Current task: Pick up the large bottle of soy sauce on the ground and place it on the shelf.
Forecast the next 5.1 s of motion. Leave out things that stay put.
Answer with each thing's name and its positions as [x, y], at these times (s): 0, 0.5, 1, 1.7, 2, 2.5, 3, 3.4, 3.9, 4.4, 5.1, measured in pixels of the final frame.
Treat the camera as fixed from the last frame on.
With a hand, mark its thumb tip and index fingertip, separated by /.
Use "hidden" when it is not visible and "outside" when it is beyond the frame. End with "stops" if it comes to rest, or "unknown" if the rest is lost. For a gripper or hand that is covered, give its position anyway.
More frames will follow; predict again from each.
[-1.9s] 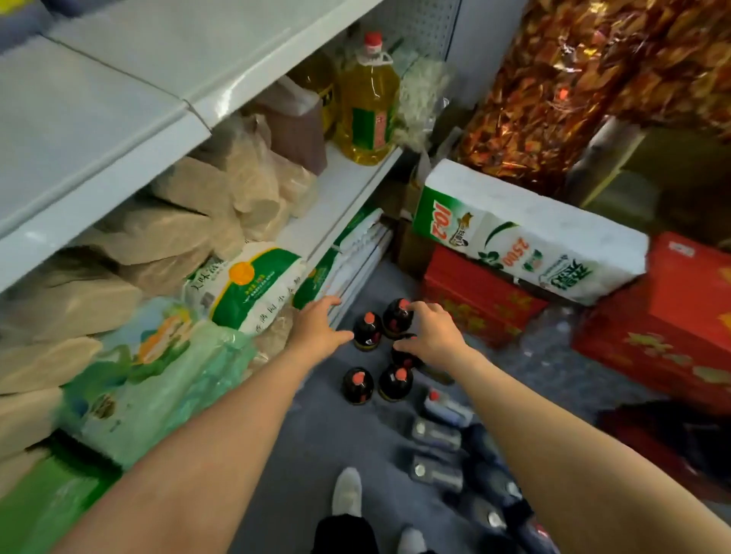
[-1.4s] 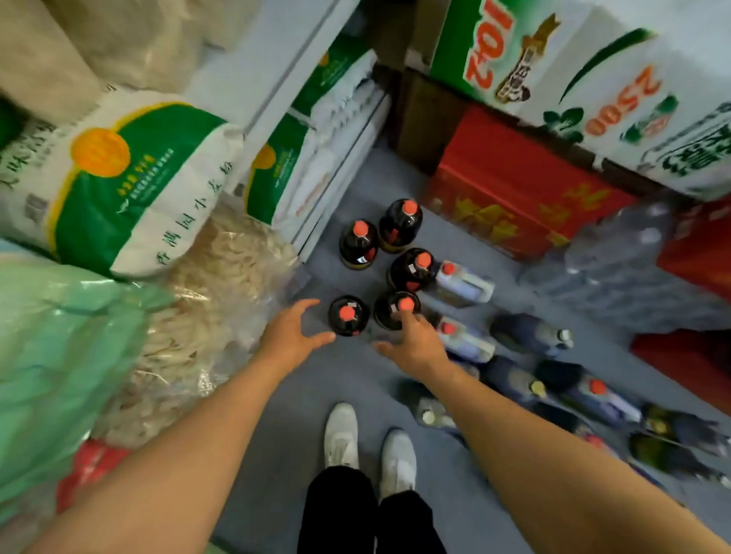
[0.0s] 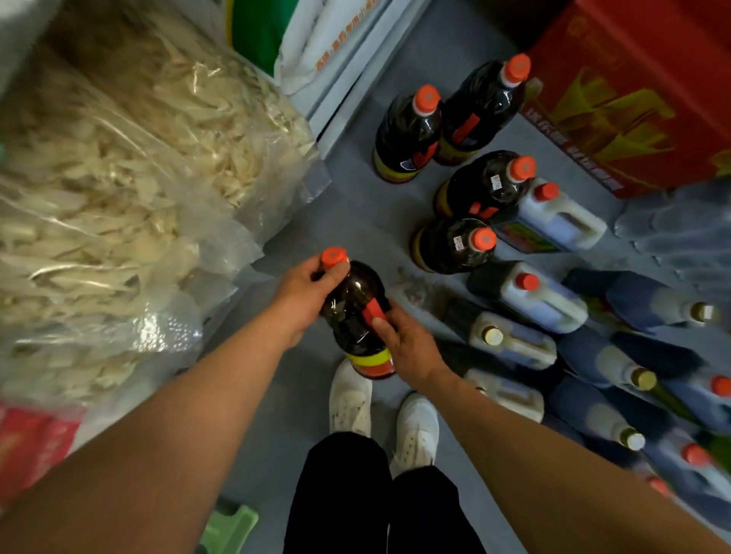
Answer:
large soy sauce bottle with red cap: [360, 316] [346, 464] hidden hidden hidden hidden hidden hidden hidden hidden hidden
left hand: [348, 260]/[347, 260] [366, 507]/[322, 343] unknown
right hand: [371, 318]/[374, 324] [395, 440]/[381, 427] unknown

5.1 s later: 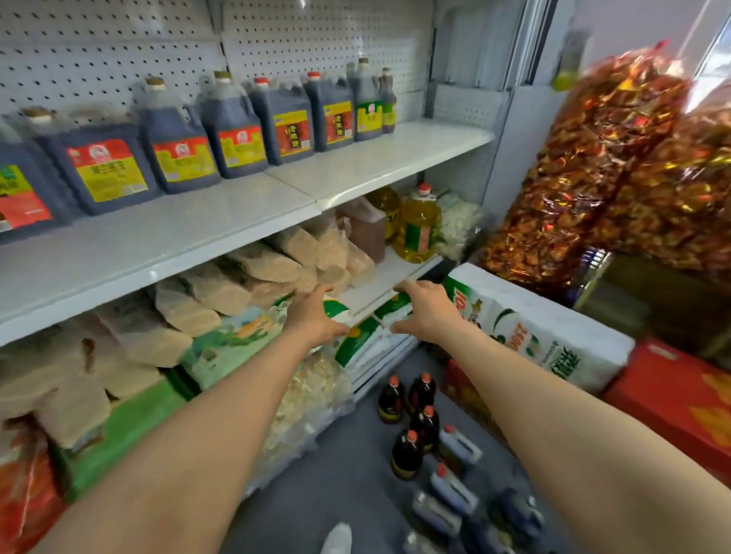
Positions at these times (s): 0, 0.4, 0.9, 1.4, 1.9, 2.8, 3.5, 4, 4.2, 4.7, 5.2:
large soy sauce bottle with red cap: [407, 455] [407, 455] [407, 455] [407, 455] [410, 450] [403, 445] [381, 462] [367, 436] [363, 419] [337, 376] [106, 309]
left hand: [353, 330]/[332, 287] [376, 308]/[370, 280] [390, 359]/[390, 337] [393, 416]/[392, 400] [413, 449]/[412, 430] [403, 439]/[407, 422] [385, 440]/[386, 433] [364, 432]/[367, 421] [366, 416]/[362, 406] [339, 367]/[331, 363] [120, 294]/[102, 276]
right hand: [388, 325]/[397, 286] [406, 308]/[423, 284] [412, 364]/[431, 354] [409, 433]/[427, 433] [408, 466]/[425, 460] [397, 452]/[418, 439] [375, 457]/[388, 451] [371, 421]/[376, 421] [366, 399]/[373, 406] [349, 419]/[347, 375] [153, 385]/[154, 327]

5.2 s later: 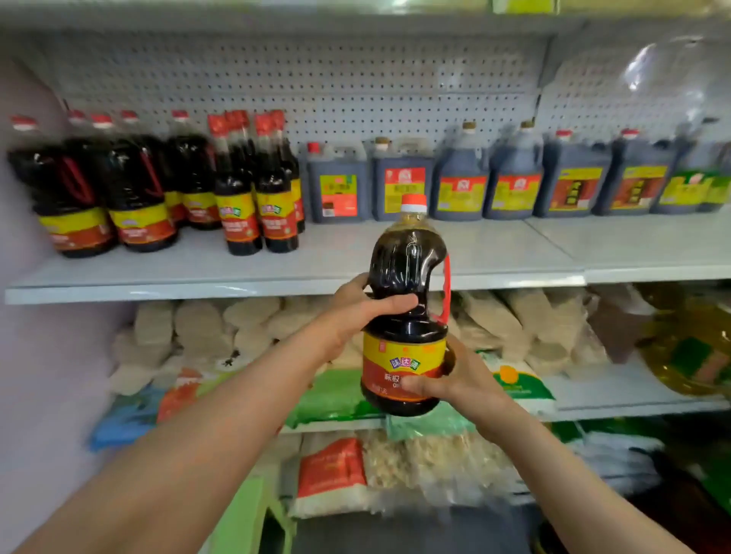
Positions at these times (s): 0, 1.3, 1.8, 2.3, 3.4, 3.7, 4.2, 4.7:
large soy sauce bottle with red cap: [405, 311] [167, 194] [176, 182] [179, 186] [186, 187] stops
left hand: [415, 301]/[395, 277] [168, 198]/[164, 184] [182, 192]/[174, 190] [185, 190]/[174, 190] [414, 317]/[403, 267] [560, 396]/[539, 326] [664, 429]/[666, 374] [679, 459]/[691, 415]
right hand: [398, 387]/[410, 335] [173, 247]/[208, 224] [180, 236]/[208, 209] [182, 238]/[206, 207] [476, 332]/[493, 283] [634, 420]/[665, 358] outside outside

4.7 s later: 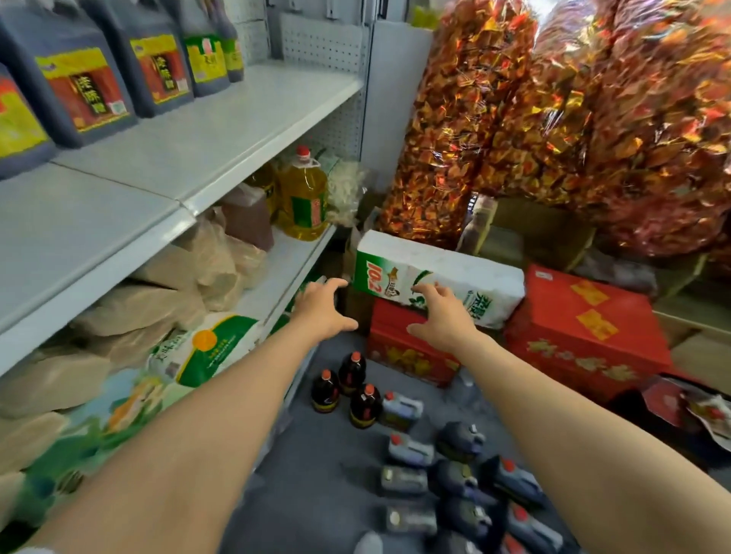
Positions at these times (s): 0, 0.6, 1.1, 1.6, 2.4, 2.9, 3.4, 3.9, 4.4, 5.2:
large soy sauce bottle with red cap: [365, 406] [365, 406] [365, 406] [367, 403] [354, 419] [344, 393] [338, 361] [112, 411] hidden hidden
left hand: [359, 323]/[343, 282] [360, 341]/[349, 313] [364, 383]/[357, 368] [368, 399]/[370, 384] [351, 412]/[349, 390] [348, 384]/[337, 365] [354, 348]/[329, 329] [74, 408]/[16, 393] unknown
right hand: [407, 329]/[415, 287] [398, 338]/[405, 316] [385, 393]/[397, 391] [371, 407]/[374, 411] [357, 391]/[358, 408] [349, 350]/[352, 375] [365, 353]/[361, 342] [186, 549]/[165, 440] unknown

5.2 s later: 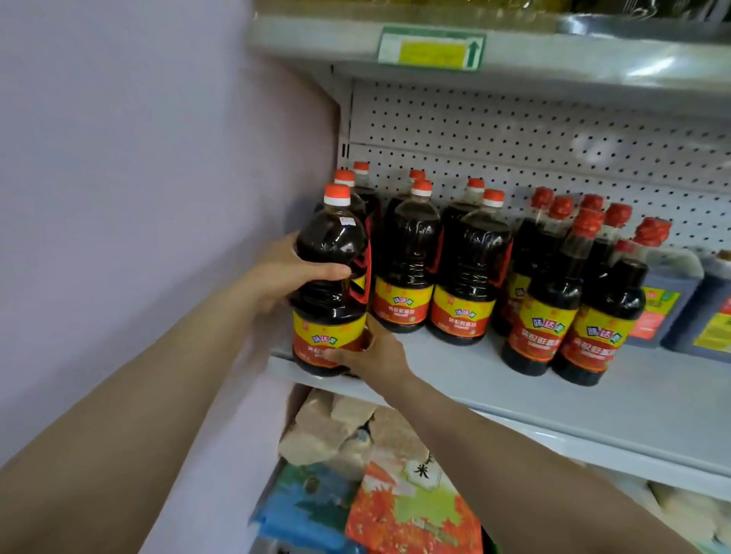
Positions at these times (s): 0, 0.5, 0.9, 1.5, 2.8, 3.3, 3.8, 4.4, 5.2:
large soy sauce bottle with red cap: [331, 283] [313, 261] [312, 263] [314, 268] hidden hidden hidden hidden hidden
left hand: [355, 277]/[338, 239] [337, 261]/[328, 228] [340, 261]/[326, 229] [343, 259]/[317, 235] outside outside outside outside outside
right hand: [320, 353]/[345, 314] [310, 329]/[340, 298] [315, 332]/[342, 306] [338, 331]/[370, 309] outside outside outside outside outside

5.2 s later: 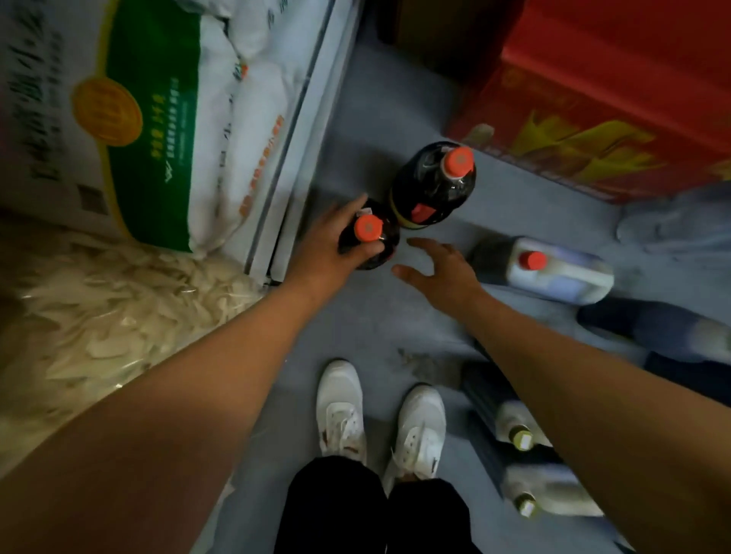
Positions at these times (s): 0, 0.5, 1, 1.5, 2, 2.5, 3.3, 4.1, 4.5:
large soy sauce bottle with red cap: [369, 235] [362, 220] [380, 291] [418, 383] hidden hidden hidden hidden hidden
left hand: [381, 250]/[365, 200] [371, 208]/[363, 171] [372, 244]/[367, 243] [397, 364]/[346, 286] unknown
right hand: [395, 269]/[409, 240] [370, 263]/[385, 229] [371, 307]/[394, 276] [400, 485]/[469, 453] unknown

